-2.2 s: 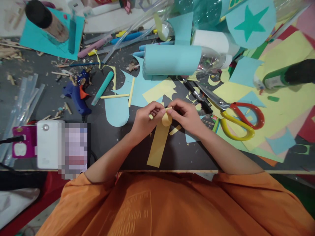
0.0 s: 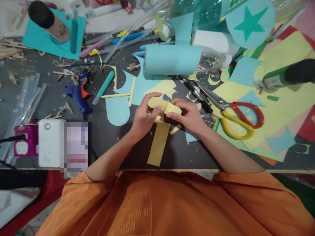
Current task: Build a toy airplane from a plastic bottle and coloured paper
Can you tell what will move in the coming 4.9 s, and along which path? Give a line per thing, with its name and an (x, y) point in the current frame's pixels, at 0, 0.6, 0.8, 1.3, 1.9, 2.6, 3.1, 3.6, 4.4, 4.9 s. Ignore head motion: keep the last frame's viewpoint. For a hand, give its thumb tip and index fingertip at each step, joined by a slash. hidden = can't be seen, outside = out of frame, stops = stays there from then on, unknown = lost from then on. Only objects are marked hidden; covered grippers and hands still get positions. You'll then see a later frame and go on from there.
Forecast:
yellow paper strip with rounded ends: (164, 106) (164, 109) (168, 112) (166, 111) (165, 113) (165, 109) (165, 108) (165, 107) (164, 107) (168, 108)
left hand: (160, 107)/(161, 99) (163, 112)/(165, 112) (161, 111)/(164, 110) (162, 109)/(159, 110) (162, 109)/(159, 111) (163, 109)/(159, 102) (166, 108)/(159, 112) (163, 107)/(156, 112) (161, 105)/(155, 99) (165, 116)/(170, 102)
right hand: (166, 115)/(173, 117) (167, 110)/(166, 104) (167, 110)/(167, 105) (166, 109)/(170, 109) (166, 107)/(173, 112) (167, 104)/(172, 113) (165, 108)/(171, 113) (168, 107)/(171, 112) (165, 111)/(172, 115) (171, 103)/(176, 111)

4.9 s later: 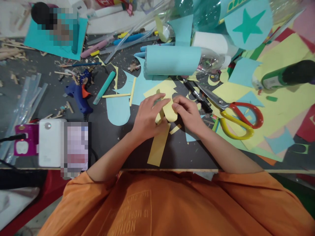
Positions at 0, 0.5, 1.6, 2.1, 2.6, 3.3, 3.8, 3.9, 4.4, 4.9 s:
left hand: (165, 116)/(170, 102) (171, 117)/(173, 101) (170, 117)/(174, 99) (171, 119)/(173, 97) (167, 111)/(168, 98) (164, 108)/(163, 98) (168, 111)/(166, 103) (166, 109)/(166, 105) (165, 109)/(165, 106) (165, 107)/(162, 102)
right hand: (171, 102)/(176, 111) (167, 114)/(172, 110) (165, 114)/(171, 108) (170, 106)/(171, 107) (168, 109)/(180, 115) (169, 106)/(170, 105) (167, 108)/(164, 109) (168, 108)/(164, 109) (169, 107)/(169, 103) (171, 104)/(172, 97)

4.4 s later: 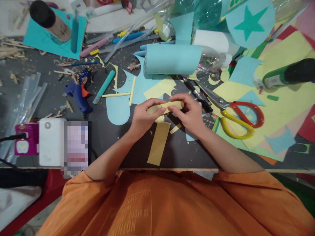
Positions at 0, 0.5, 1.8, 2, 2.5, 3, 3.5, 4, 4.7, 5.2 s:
left hand: (165, 108)/(165, 105) (165, 107)/(162, 102) (163, 106)/(159, 109) (162, 107)/(159, 110) (162, 109)/(158, 114) (164, 108)/(159, 114) (165, 109)/(159, 115) (163, 107)/(158, 115) (161, 106)/(157, 113) (155, 102)/(160, 101)
right hand: (169, 106)/(169, 102) (172, 103)/(172, 97) (175, 99)/(176, 96) (175, 99)/(176, 96) (171, 106)/(172, 103) (165, 109)/(175, 113) (166, 108)/(176, 114) (169, 105)/(171, 112) (167, 107)/(172, 110) (167, 107)/(171, 110)

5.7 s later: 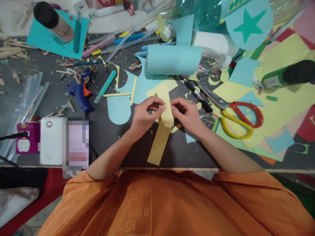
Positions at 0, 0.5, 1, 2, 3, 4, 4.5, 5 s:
yellow paper strip with rounded ends: (166, 109) (164, 108) (161, 96) (140, 78) (157, 89) (145, 87) (157, 93) (155, 86)
clear plastic bottle wrapped in light blue paper: (185, 60) (185, 60) (184, 61) (167, 88) (173, 89) (174, 87) (166, 64) (166, 66)
rectangular yellow paper strip: (160, 88) (160, 88) (160, 88) (160, 88) (160, 88) (160, 88) (160, 88) (171, 109)
left hand: (164, 107)/(163, 108) (162, 106)/(161, 108) (151, 95)/(147, 98) (132, 82)/(130, 79) (158, 100)/(148, 90) (140, 91)/(130, 75) (150, 99)/(156, 93) (151, 99)/(157, 94)
right hand: (169, 108)/(169, 110) (168, 109)/(168, 113) (206, 70)/(214, 41) (165, 124)/(171, 97) (171, 106)/(176, 79) (167, 119)/(180, 90) (181, 102)/(176, 91) (176, 112)/(169, 108)

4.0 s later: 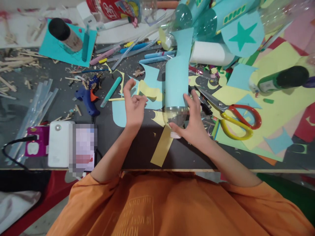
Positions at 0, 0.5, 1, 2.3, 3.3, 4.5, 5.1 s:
yellow paper strip with rounded ends: (149, 91) (160, 97) (158, 91) stops
clear plastic bottle wrapped in light blue paper: (177, 91) (169, 71) (169, 73) (212, 43) (232, 86) (224, 90) (216, 94)
rectangular yellow paper strip: (165, 92) (165, 92) (173, 111) (160, 103) (165, 105) (163, 110) (159, 112)
left hand: (144, 96)/(135, 81) (154, 102)/(159, 97) (155, 103)/(160, 98) (159, 103)/(151, 110) (167, 109)/(161, 97) (166, 117)/(163, 98) (170, 118)/(163, 99)
right hand: (170, 122)/(182, 94) (183, 105)/(178, 95) (178, 115)/(171, 111) (192, 94)/(186, 84) (185, 109)/(185, 86) (184, 114)/(180, 91) (182, 117)/(178, 95)

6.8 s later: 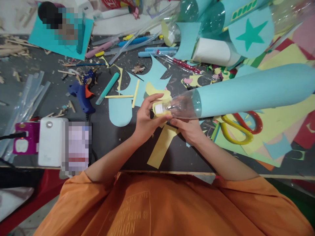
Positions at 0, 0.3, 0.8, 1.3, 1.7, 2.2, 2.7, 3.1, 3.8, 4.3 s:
clear plastic bottle wrapped in light blue paper: (234, 96) (233, 94) (239, 97) (242, 100) (245, 96) (243, 97) (234, 97) (228, 96) (234, 97) (234, 96)
rectangular yellow paper strip: (156, 112) (157, 113) (158, 114) (163, 110) (167, 109) (169, 111) stops
left hand: (172, 119)/(163, 97) (174, 117)/(163, 100) (175, 119)/(167, 106) (162, 109)/(158, 102) (168, 112)/(162, 104) (169, 114)/(161, 107) (170, 118)/(158, 107) (171, 121)/(156, 105) (170, 119)/(155, 105) (170, 120)/(156, 103)
right hand: (169, 121)/(175, 101) (173, 119)/(177, 100) (176, 119)/(179, 103) (179, 117)/(187, 101) (185, 117)/(191, 98) (184, 115)/(187, 99) (184, 114)/(183, 102) (184, 114)/(180, 101) (183, 116)/(180, 107) (182, 115)/(178, 105)

